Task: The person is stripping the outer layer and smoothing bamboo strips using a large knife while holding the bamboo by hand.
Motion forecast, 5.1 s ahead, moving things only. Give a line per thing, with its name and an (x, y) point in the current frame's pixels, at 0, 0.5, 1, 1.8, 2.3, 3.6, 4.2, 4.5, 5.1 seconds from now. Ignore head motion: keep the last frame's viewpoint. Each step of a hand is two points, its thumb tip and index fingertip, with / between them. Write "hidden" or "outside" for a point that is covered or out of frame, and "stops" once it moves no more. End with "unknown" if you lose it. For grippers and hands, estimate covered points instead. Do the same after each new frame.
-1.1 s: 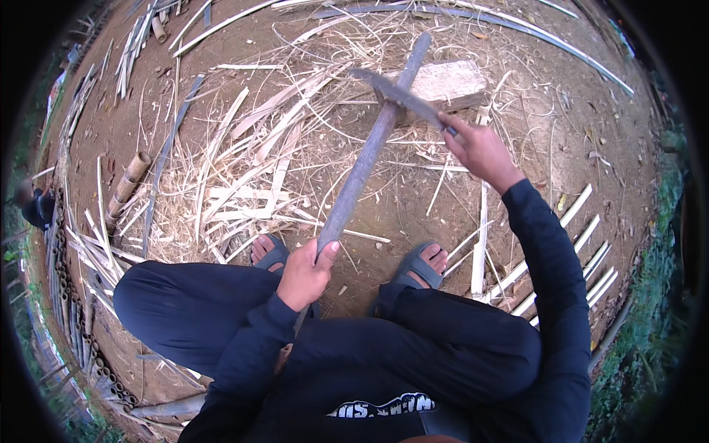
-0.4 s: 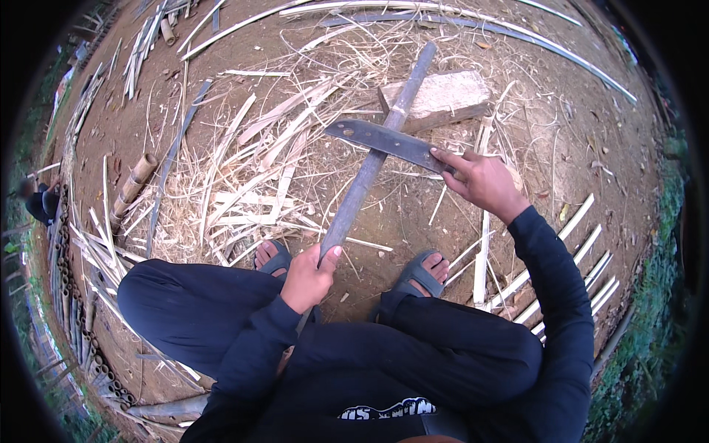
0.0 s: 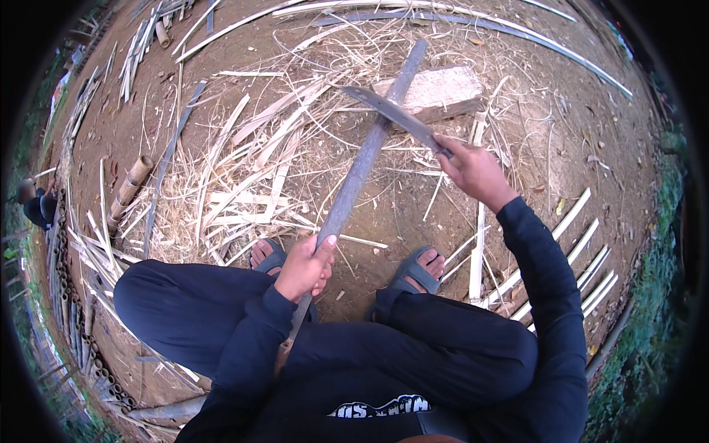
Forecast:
large knife with wooden handle: (412, 126) (424, 129) (397, 165) (429, 121) (418, 129) (409, 144) (395, 175) (347, 238) (443, 127)
long bamboo strip with gray outer skin: (350, 190) (354, 192) (355, 196) (330, 245) (330, 245) (341, 232) (356, 232) (357, 212) (358, 209)
left hand: (333, 238)/(328, 260) (332, 238)/(332, 261) (331, 242)/(332, 264) (171, 316)/(180, 315) (169, 293)/(178, 291) (310, 313)/(301, 309) (329, 292)/(329, 310) (312, 296)/(307, 309) (297, 315)/(291, 324)
right hand: (441, 161)/(437, 140) (448, 168)/(443, 147) (440, 186)/(433, 161) (452, 158)/(454, 136) (455, 166)/(449, 140) (433, 196)/(434, 165) (421, 220)/(407, 183) (401, 248)/(374, 216) (458, 163)/(450, 129)

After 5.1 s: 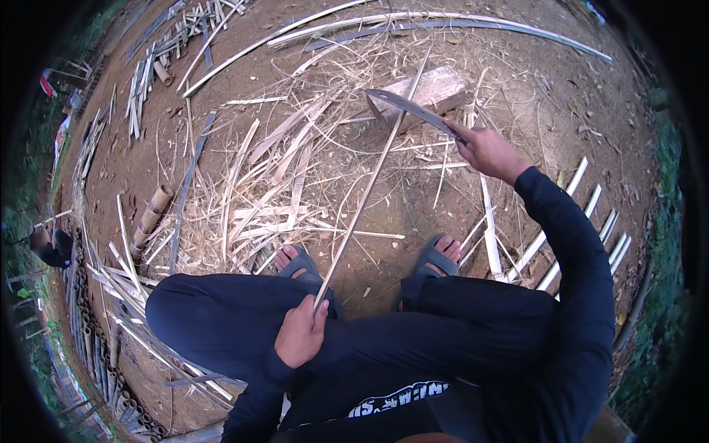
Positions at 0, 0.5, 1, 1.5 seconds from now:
large knife with wooden handle: (432, 120) (429, 119) (435, 113) (409, 148)
right hand: (451, 149)/(439, 121) (448, 146)/(446, 131) (450, 113)/(445, 125) (422, 150)/(428, 163)

